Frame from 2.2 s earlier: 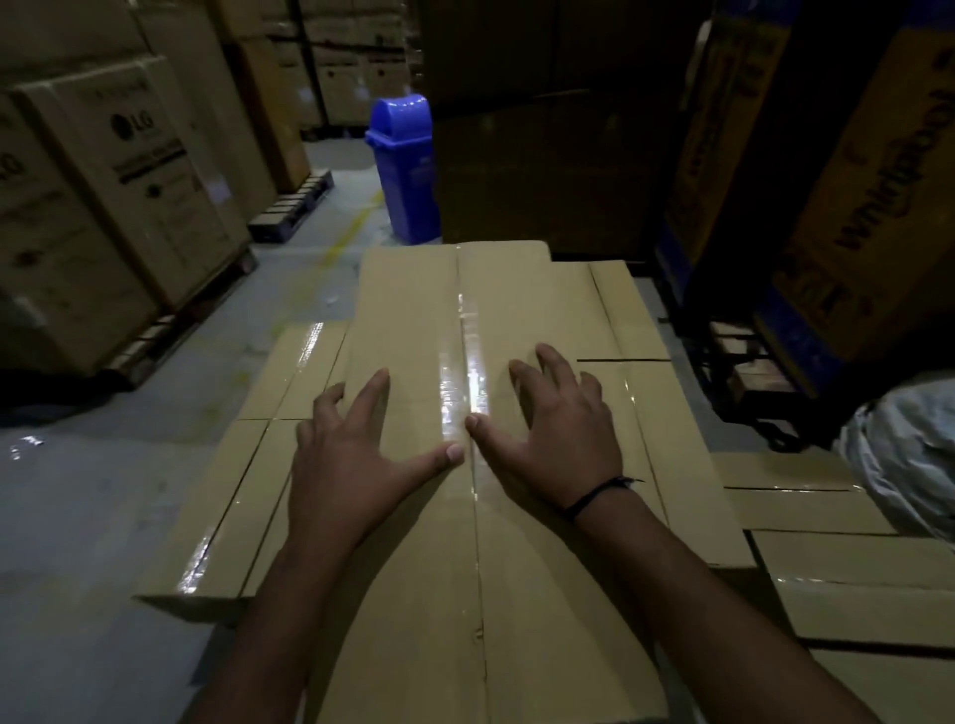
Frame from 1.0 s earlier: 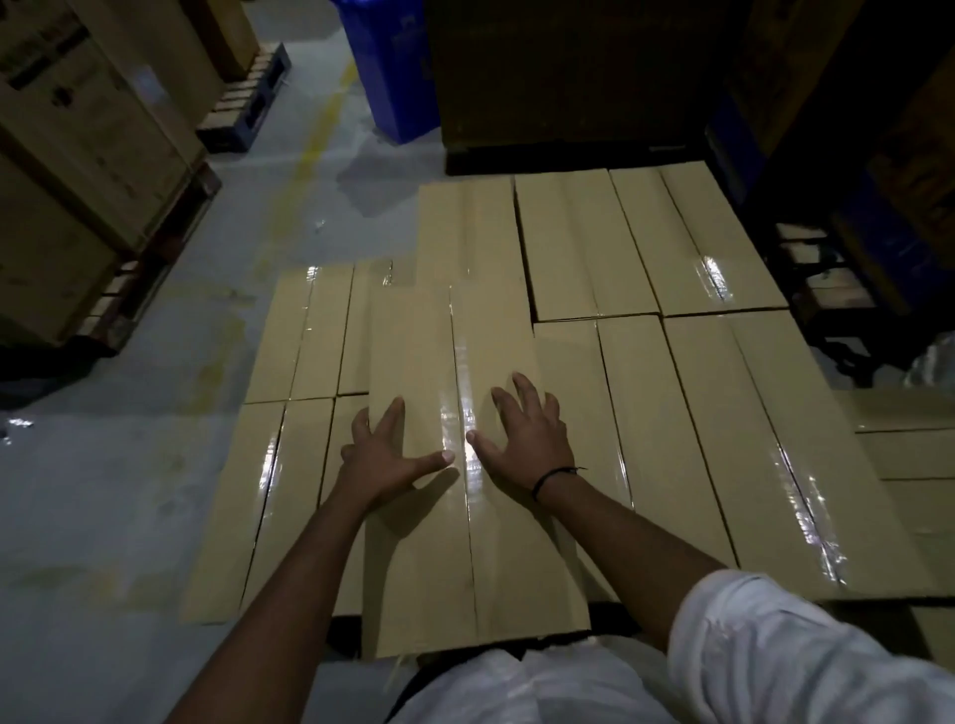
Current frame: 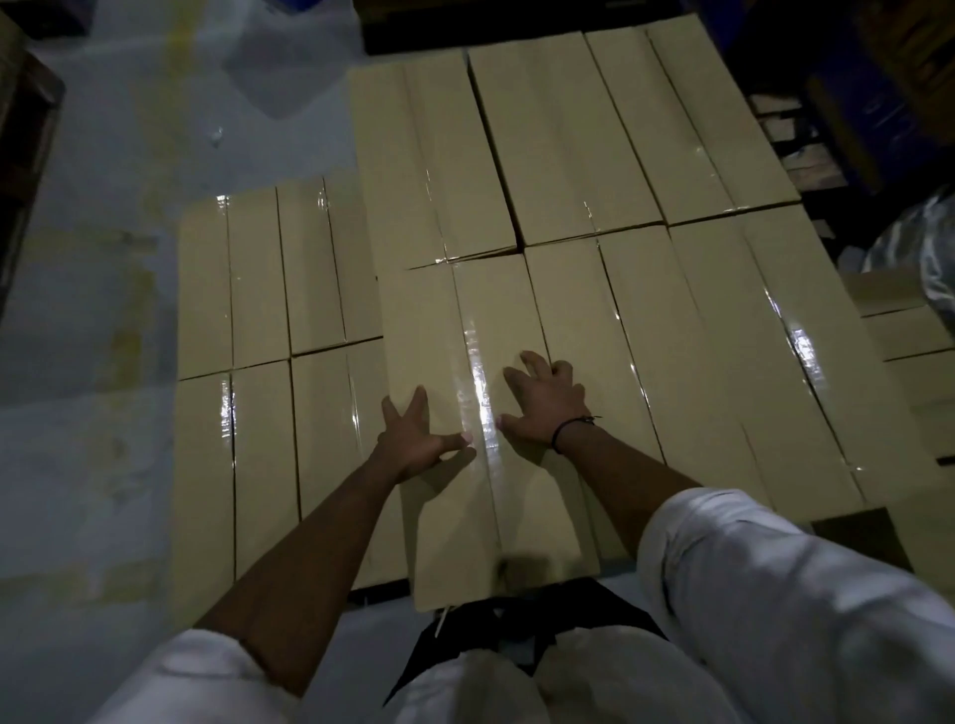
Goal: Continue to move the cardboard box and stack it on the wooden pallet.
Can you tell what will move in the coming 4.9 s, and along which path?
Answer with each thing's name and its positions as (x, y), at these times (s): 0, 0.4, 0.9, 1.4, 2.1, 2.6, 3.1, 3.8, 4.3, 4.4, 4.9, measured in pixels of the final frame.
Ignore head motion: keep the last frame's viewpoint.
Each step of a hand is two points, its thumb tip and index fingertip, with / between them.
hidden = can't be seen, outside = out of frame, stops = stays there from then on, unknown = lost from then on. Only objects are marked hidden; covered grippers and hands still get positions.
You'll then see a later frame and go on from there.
taped brown cardboard box: (480, 411) (480, 419) (484, 439) (483, 448) (485, 445) (484, 448) (482, 441) stops
left hand: (472, 438)/(415, 386) (480, 460)/(426, 409) (512, 560)/(439, 498) (474, 640)/(436, 527) (436, 625)/(445, 522) (430, 613)/(442, 518) (430, 610)/(443, 515) (429, 602)/(445, 509) (436, 602)/(438, 506) (442, 600)/(435, 508) (493, 621)/(471, 543)
right hand: (499, 422)/(507, 375) (540, 484)/(534, 417) (578, 579)/(571, 490) (594, 589)/(578, 510) (594, 588)/(581, 520) (593, 577)/(579, 520) (602, 572)/(583, 519) (592, 578)/(583, 521) (596, 559)/(586, 528) (596, 558)/(587, 524) (607, 598)/(602, 539)

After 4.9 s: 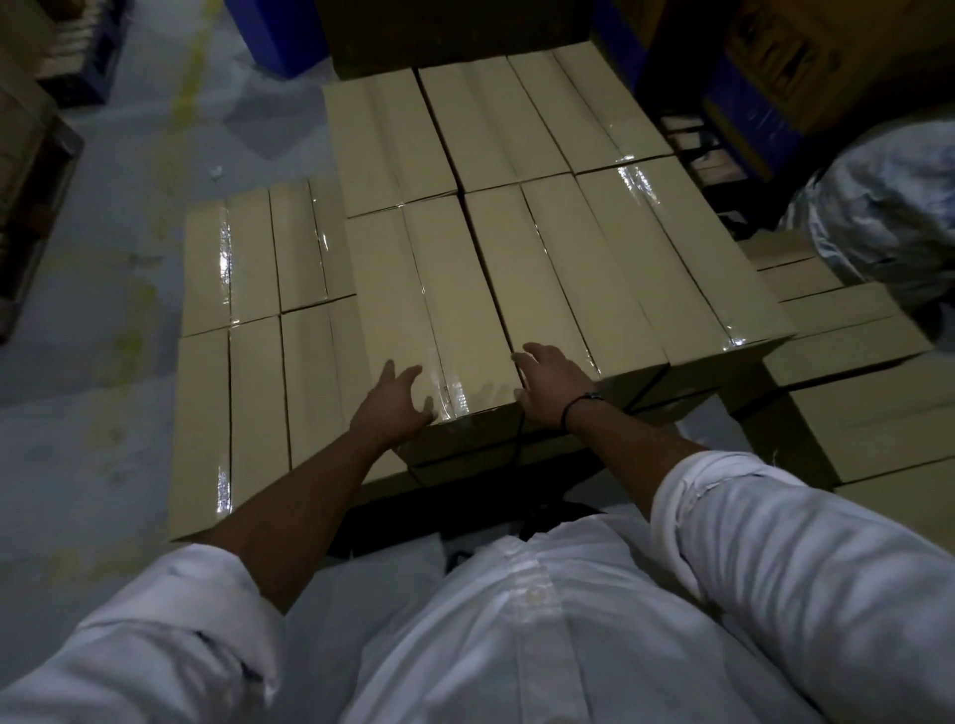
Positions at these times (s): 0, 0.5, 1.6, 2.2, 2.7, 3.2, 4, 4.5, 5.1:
taped brown cardboard box: (910, 500) (910, 500) (910, 500) (910, 500) (910, 500) (910, 500) outside outside outside
left hand: (437, 411)/(420, 362) (561, 387)/(552, 334) outside outside outside outside outside outside outside
right hand: (522, 389)/(518, 352) (610, 367)/(626, 323) outside outside outside outside outside outside outside

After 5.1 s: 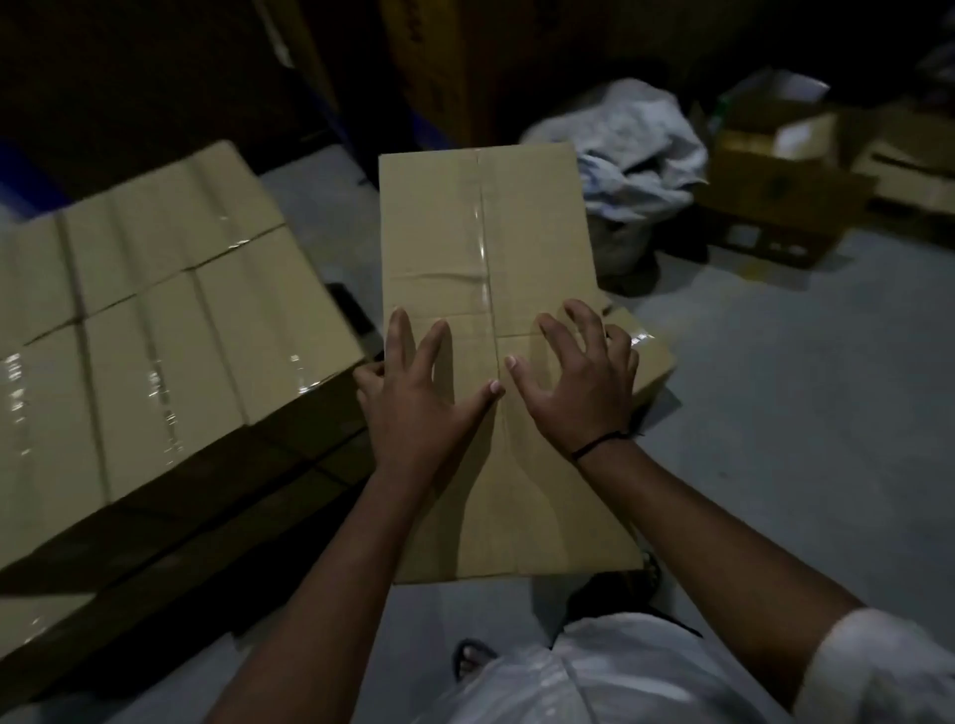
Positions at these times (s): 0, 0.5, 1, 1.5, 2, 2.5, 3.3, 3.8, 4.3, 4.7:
taped brown cardboard box: (495, 351) (146, 473) outside outside outside outside outside outside outside outside
left hand: (500, 382)/(441, 320) (84, 534)/outside outside outside outside outside outside outside outside outside
right hand: (515, 359)/(542, 324) (112, 502)/(140, 417) outside outside outside outside outside outside outside outside

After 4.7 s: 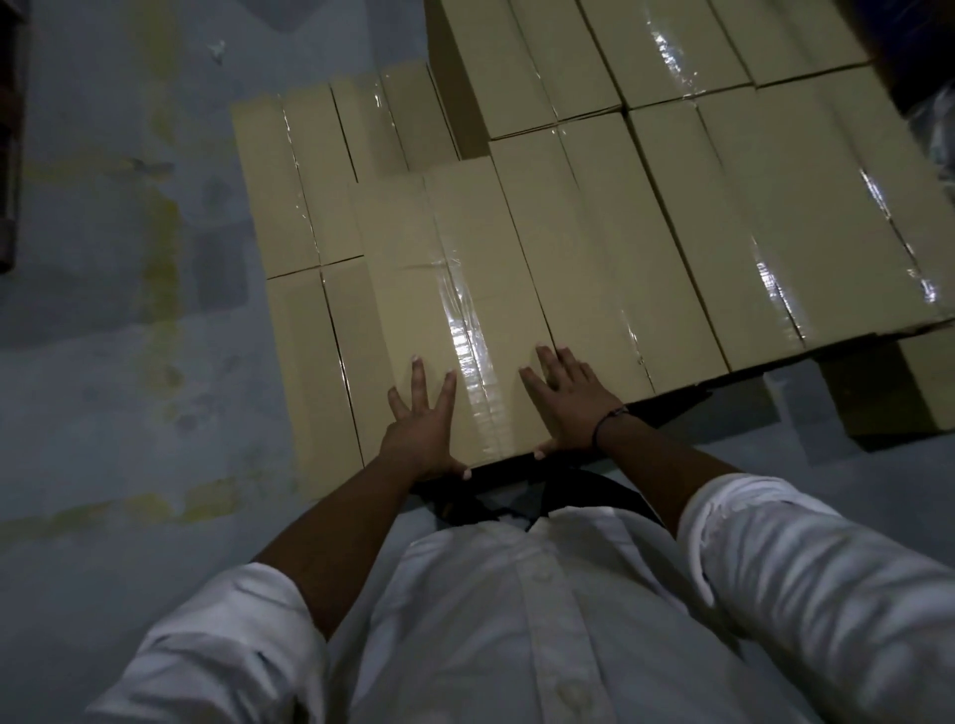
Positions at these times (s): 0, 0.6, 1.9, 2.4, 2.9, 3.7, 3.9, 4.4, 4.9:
taped brown cardboard box: (457, 311) (456, 302) (460, 303) (457, 302) (460, 301) (525, 306) (525, 306) hidden hidden
left hand: (471, 481)/(450, 371) (463, 466)/(450, 368) (461, 460)/(449, 370) (462, 459)/(448, 368) (474, 428)/(453, 371) (815, 450)/(818, 386) (880, 462)/(891, 403) outside outside
right hand: (538, 456)/(528, 364) (534, 440)/(528, 364) (577, 396)/(534, 358) (565, 417)/(535, 363) (555, 420)/(554, 377) (907, 461)/(936, 428) outside outside outside

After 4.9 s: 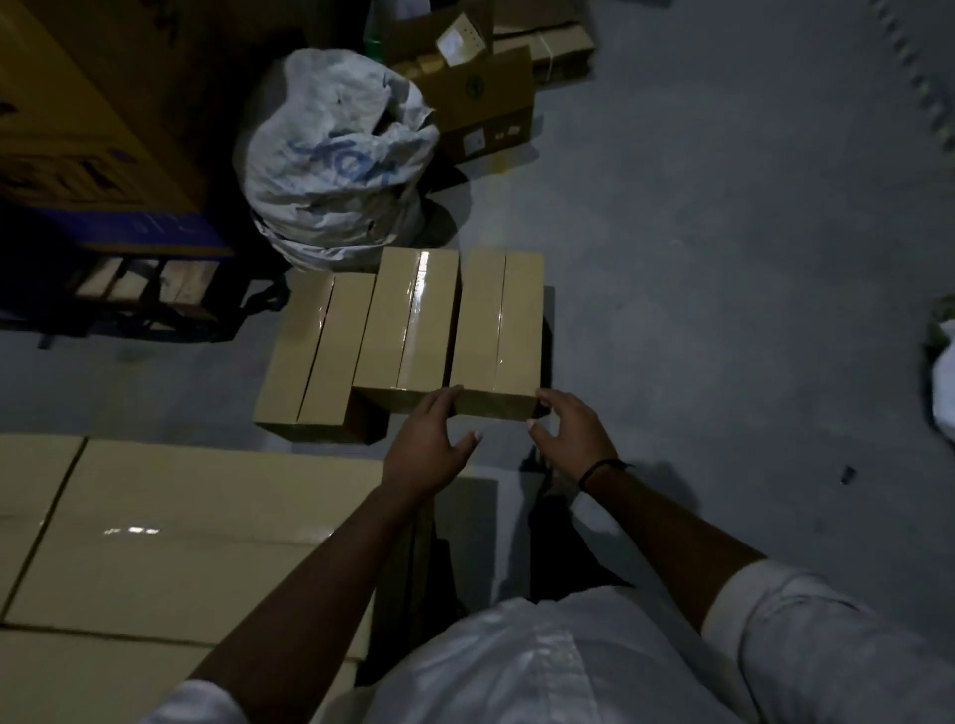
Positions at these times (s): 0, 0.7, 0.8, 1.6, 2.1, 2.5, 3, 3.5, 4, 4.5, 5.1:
taped brown cardboard box: (500, 328) (500, 328) (500, 328) (496, 322) (490, 333) (522, 320) (553, 233) (514, 242) (483, 357) outside outside
left hand: (480, 431)/(458, 384) (507, 307)/(487, 289) (505, 303)/(486, 287) (499, 306)/(482, 298) (499, 317)/(479, 298) (537, 276)/(506, 266) (576, 170)/(524, 165) (554, 195)/(473, 183) (666, 349)/(502, 382) outside unknown
right hand: (530, 424)/(536, 395) (576, 302)/(583, 294) (573, 304)/(581, 298) (537, 318)/(547, 312) (520, 321)/(530, 302) (546, 293)/(555, 279) (594, 190)/(598, 176) (572, 190)/(567, 162) (633, 292)/(567, 239) outside unknown

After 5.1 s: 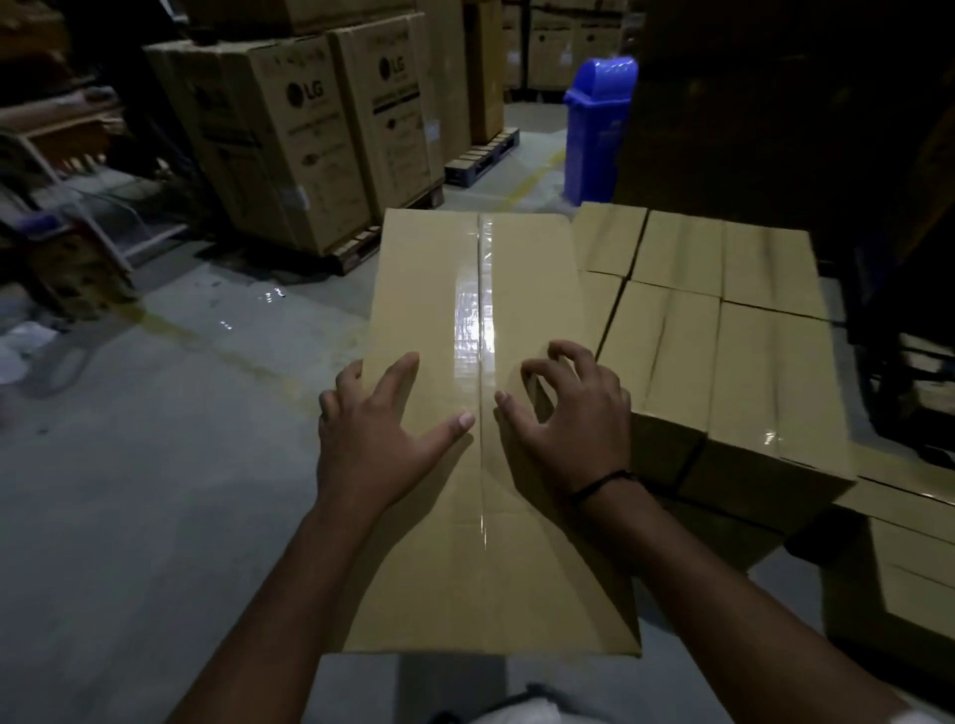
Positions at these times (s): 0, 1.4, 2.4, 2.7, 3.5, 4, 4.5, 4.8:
taped brown cardboard box: (482, 411) (337, 240) (394, 276) (401, 277) (399, 277) (396, 275) stops
left hand: (456, 415)/(401, 351) (328, 230)/(311, 214) (372, 276)/(380, 262) (375, 285)/(386, 267) (357, 304)/(373, 282) (343, 316)/(367, 283) (342, 310)/(362, 284) (340, 315)/(358, 290)
right hand: (493, 395)/(514, 367) (354, 237)/(368, 232) (404, 266)/(423, 271) (408, 270)/(427, 274) (392, 315)/(413, 300) (382, 335)/(409, 309) (385, 313)/(408, 311) (382, 315)/(407, 312)

